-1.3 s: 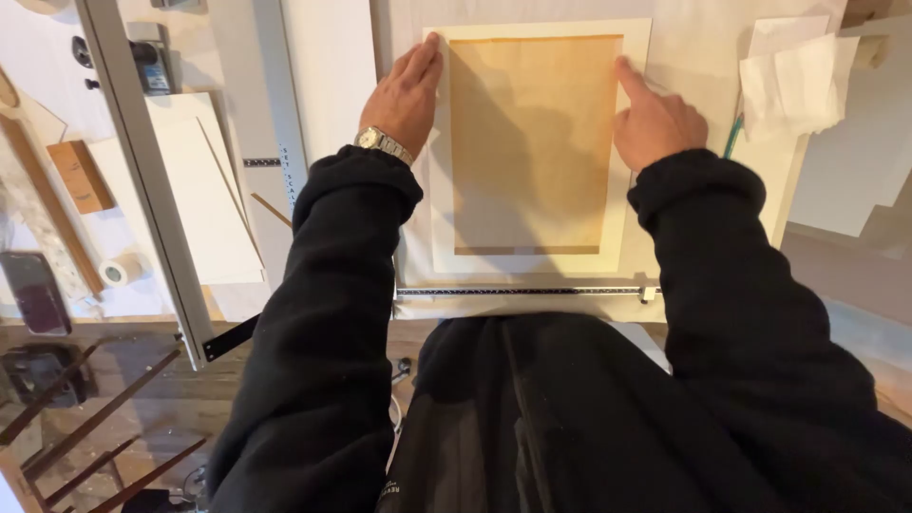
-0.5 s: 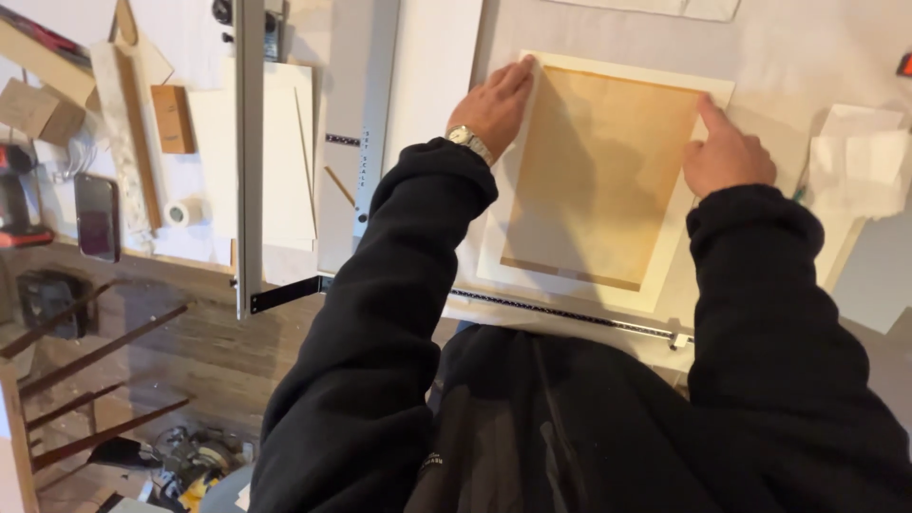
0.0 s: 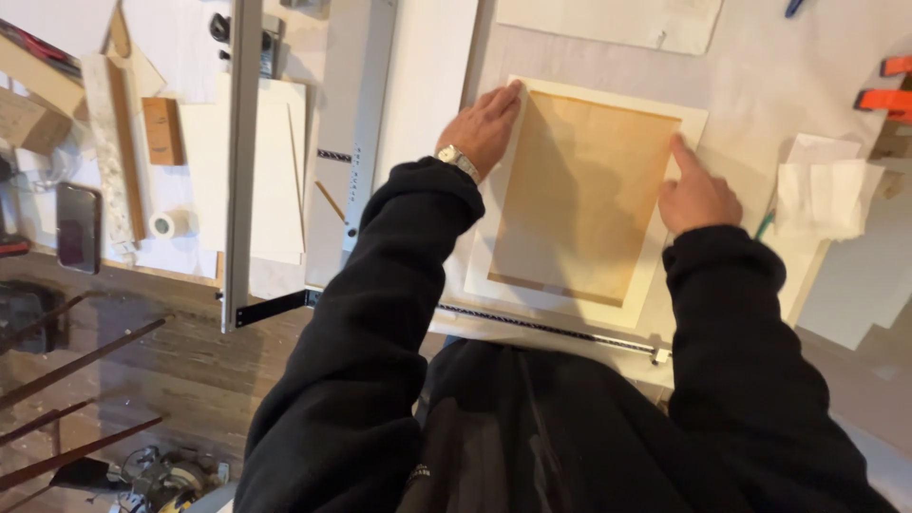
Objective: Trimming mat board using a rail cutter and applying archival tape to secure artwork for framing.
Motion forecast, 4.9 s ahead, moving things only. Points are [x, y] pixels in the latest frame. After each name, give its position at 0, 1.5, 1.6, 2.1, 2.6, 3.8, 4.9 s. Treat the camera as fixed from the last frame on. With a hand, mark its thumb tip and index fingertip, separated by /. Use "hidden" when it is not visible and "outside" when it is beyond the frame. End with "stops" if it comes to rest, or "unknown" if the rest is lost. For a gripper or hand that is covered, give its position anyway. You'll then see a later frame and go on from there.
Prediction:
folded cream paper sheet: [137, 66] [137, 66] [137, 66] hidden hidden [48, 48] outside
left hand: [504, 119]/[515, 101] [501, 120]/[514, 103] [498, 123]/[508, 107] [456, 318]/[448, 285] [392, 356]/[381, 333] [107, 66]/[82, 49] [37, 198]/outside
right hand: [668, 185]/[677, 134] [662, 181]/[672, 130] [650, 202]/[653, 155] [500, 333]/[490, 310] [440, 352]/[431, 334] [357, 368]/[366, 343] [368, 330]/[376, 294]

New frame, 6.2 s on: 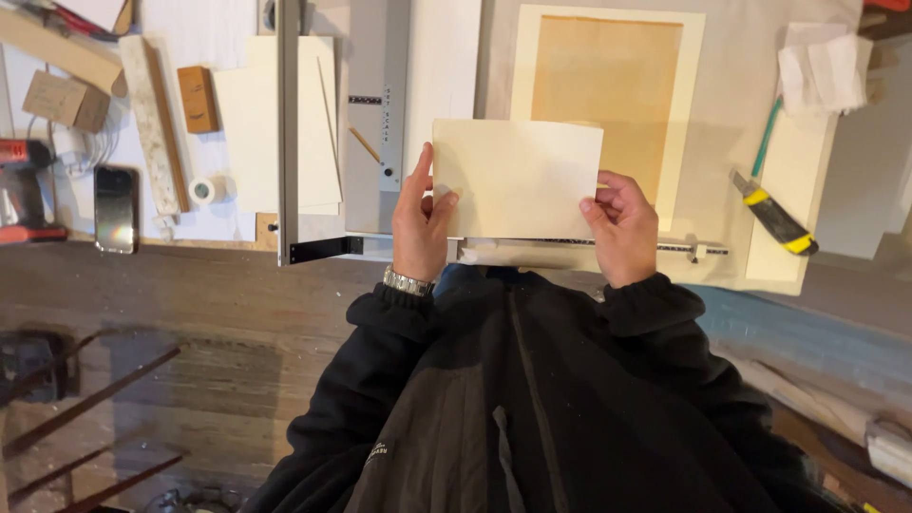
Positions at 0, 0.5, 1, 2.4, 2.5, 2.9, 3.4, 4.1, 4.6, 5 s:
folded cream paper sheet: [516, 180] [516, 184] [536, 160] [545, 124] [524, 149] [481, 176] [479, 170] [488, 163] [481, 163] [553, 99]
hinged aluminium mat cutter guide rail: [288, 128] [288, 128] [288, 128] [288, 128] [288, 128] [288, 128] [288, 128] [288, 128] [329, 141] [373, 140]
left hand: [451, 197]/[425, 143] [445, 183]/[429, 135] [467, 171]/[461, 147] [453, 171]/[455, 152] [450, 169]/[451, 149] [434, 156]/[443, 123] [394, 147]/[398, 121] [237, 152]/[197, 131] [314, 182]/[315, 158] [367, 188]/[359, 167]
right hand: [584, 200]/[594, 175] [558, 218]/[563, 195] [596, 137]/[602, 121] [568, 210]/[533, 190] [538, 240]/[530, 190] [578, 194]/[549, 167] [543, 178]/[543, 174] [549, 172]/[551, 173] [539, 166]/[542, 165] [584, 156]/[604, 171]

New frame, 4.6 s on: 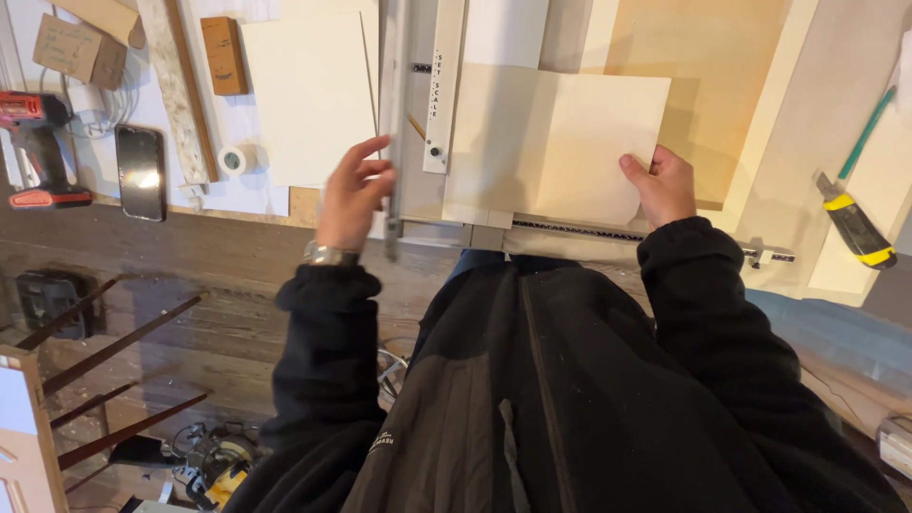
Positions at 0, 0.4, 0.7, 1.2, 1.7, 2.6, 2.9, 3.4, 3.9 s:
folded cream paper sheet: [556, 148] [668, 90] [621, 138] [661, 120] [582, 129] stops
hinged aluminium mat cutter guide rail: [402, 121] [446, 117] [447, 116] [443, 122] [449, 124] [466, 123] stops
left hand: [389, 171]/[388, 141] [438, 176]/[428, 150] [433, 176]/[423, 152] [434, 177]/[423, 153] [441, 177]/[431, 160] [462, 188]/[448, 180] [462, 188]/[448, 185] stops
right hand: [625, 158]/[626, 156] [696, 160]/[716, 179] [695, 195]/[680, 206] [680, 141]/[688, 129] [647, 144]/[657, 134] [637, 143]/[643, 130] stops

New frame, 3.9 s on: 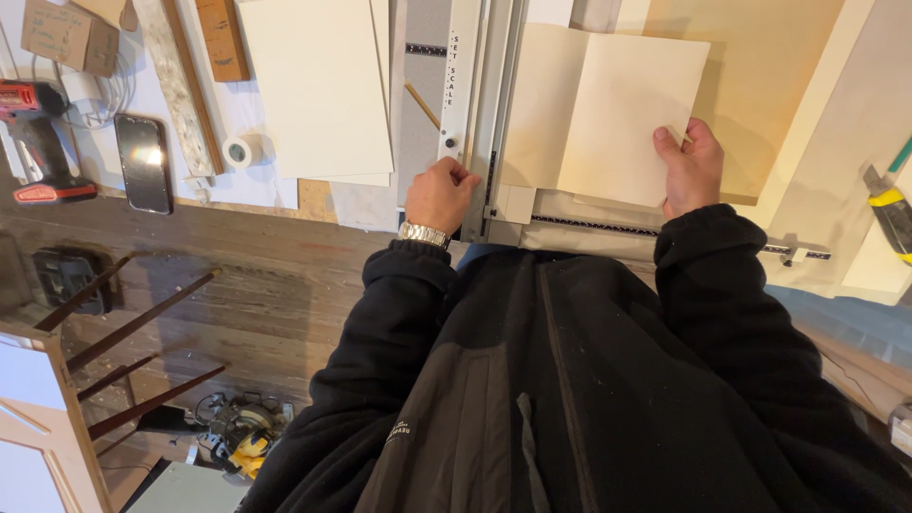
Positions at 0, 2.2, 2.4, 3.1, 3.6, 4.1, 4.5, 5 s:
folded cream paper sheet: [598, 114] [604, 129] [602, 128] [615, 114] [628, 107] [628, 108] stops
hinged aluminium mat cutter guide rail: [480, 114] [501, 96] stops
right hand: [658, 131]/[663, 118] [668, 148]/[676, 137] [665, 147]/[674, 136] [680, 128]/[679, 118] [698, 126]/[693, 125] [703, 127]/[697, 132] [709, 124]/[703, 130] [711, 129]/[705, 131]

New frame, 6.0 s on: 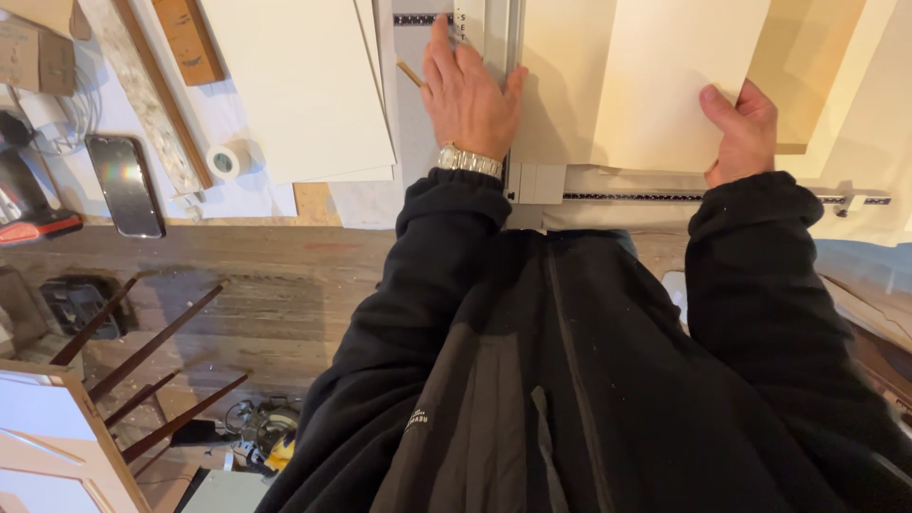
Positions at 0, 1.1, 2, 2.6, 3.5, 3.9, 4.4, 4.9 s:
folded cream paper sheet: [631, 83] [634, 79] [576, 73] stops
small rail stop with thumbscrew: [510, 195] [510, 195] [510, 195] [430, 193] [382, 182] [355, 162] [355, 162] hidden
left hand: [516, 73]/[470, 55] [519, 73]/[475, 62] [415, 197]/[403, 180] [386, 171]/[392, 157] [386, 192]/[411, 173] [387, 189]/[413, 167] [386, 188]/[414, 165] [390, 181]/[416, 160]
right hand: [703, 90]/[697, 75] [708, 87]/[701, 67] [506, 216]/[508, 198] [448, 209]/[447, 186] [438, 204]/[440, 197] [431, 182]/[444, 151] outside outside

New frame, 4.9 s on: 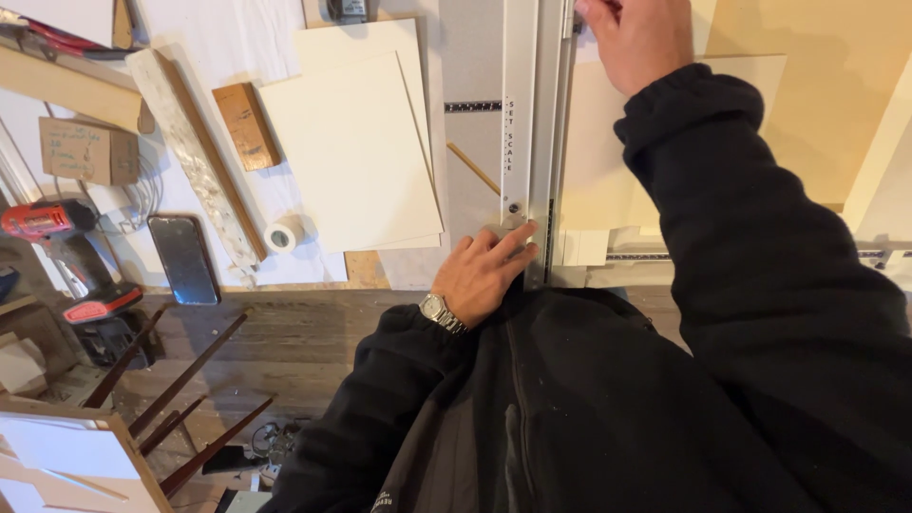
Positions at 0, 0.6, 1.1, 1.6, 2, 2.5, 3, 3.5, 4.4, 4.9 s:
cutter head with black handle: [346, 9] [346, 9] [346, 9] [415, 38] [480, 66] [602, 232] [597, 219] [590, 208] hidden hidden
right hand: [589, 4]/[596, 9] [597, 24]/[600, 15] [585, 32]/outside [600, 216]/[594, 202] [595, 239]/[616, 201] [606, 253]/[612, 218] [583, 236]/[605, 208] [580, 219]/[599, 192] unknown

